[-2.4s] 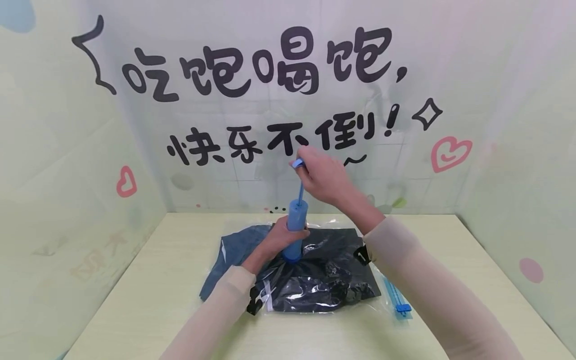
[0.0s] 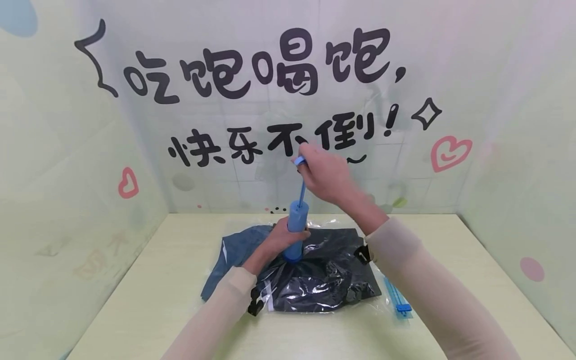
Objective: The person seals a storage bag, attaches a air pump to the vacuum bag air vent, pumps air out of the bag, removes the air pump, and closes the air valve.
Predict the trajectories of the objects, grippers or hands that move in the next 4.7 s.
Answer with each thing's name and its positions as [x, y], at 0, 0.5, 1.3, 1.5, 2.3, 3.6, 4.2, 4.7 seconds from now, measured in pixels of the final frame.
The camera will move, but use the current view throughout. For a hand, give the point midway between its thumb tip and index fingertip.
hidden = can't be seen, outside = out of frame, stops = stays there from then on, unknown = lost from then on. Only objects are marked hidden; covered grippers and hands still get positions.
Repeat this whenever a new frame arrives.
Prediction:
right hand: [291, 166] [287, 179] [285, 199] [286, 199] [289, 166] [285, 200] [283, 195] [290, 162]

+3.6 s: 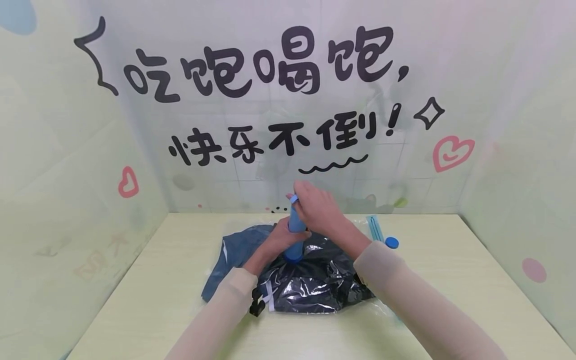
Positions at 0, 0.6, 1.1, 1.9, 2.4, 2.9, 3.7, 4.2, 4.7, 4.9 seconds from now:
right hand: [287, 199] [285, 195] [292, 161] [287, 196] [289, 199] [287, 200] [290, 170] [287, 197] stops

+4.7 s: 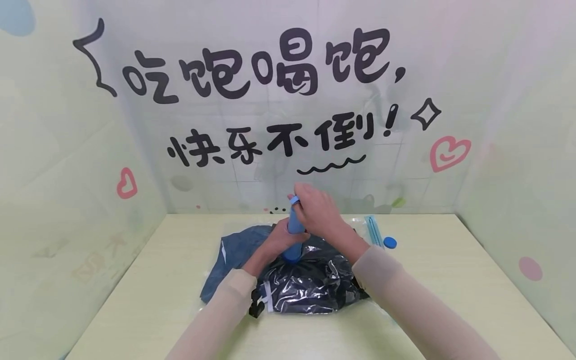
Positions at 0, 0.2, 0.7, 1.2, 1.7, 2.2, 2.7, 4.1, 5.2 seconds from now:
right hand: [287, 200] [288, 201] [290, 201] [293, 181] [294, 175] [289, 201] [291, 202] [298, 171] [292, 202]

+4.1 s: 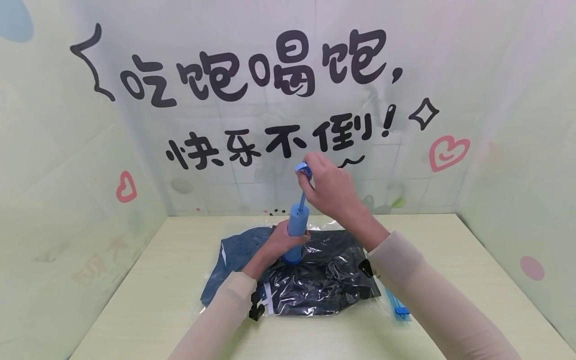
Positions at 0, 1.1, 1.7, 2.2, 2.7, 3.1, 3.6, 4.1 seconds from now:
right hand: [296, 173] [290, 204] [294, 185] [293, 169] [284, 188] [285, 200] [287, 202] [288, 181]

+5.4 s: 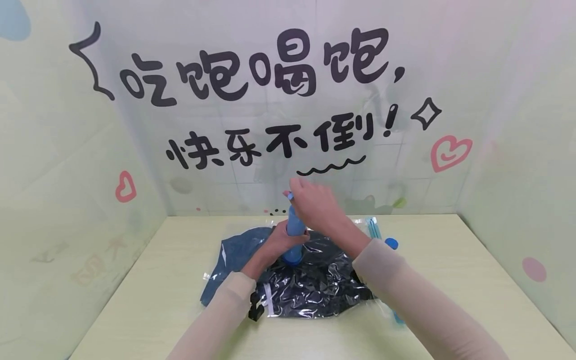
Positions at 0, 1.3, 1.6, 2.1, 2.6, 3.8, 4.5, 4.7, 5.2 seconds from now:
right hand: [285, 198] [292, 171] [292, 168] [288, 185] [285, 203] [297, 161] [290, 176] [287, 191] [285, 204]

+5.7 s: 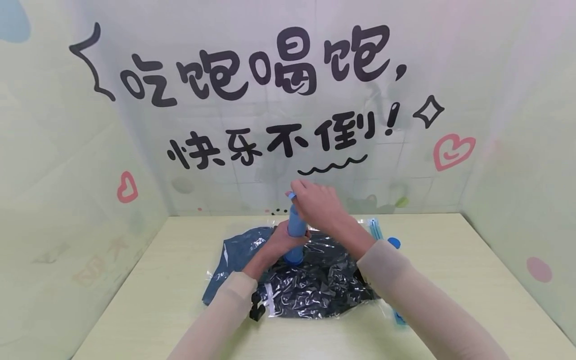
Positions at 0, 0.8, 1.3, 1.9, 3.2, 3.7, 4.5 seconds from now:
right hand: [287, 197] [290, 167] [289, 180] [289, 201] [294, 176] [293, 177] [291, 200]

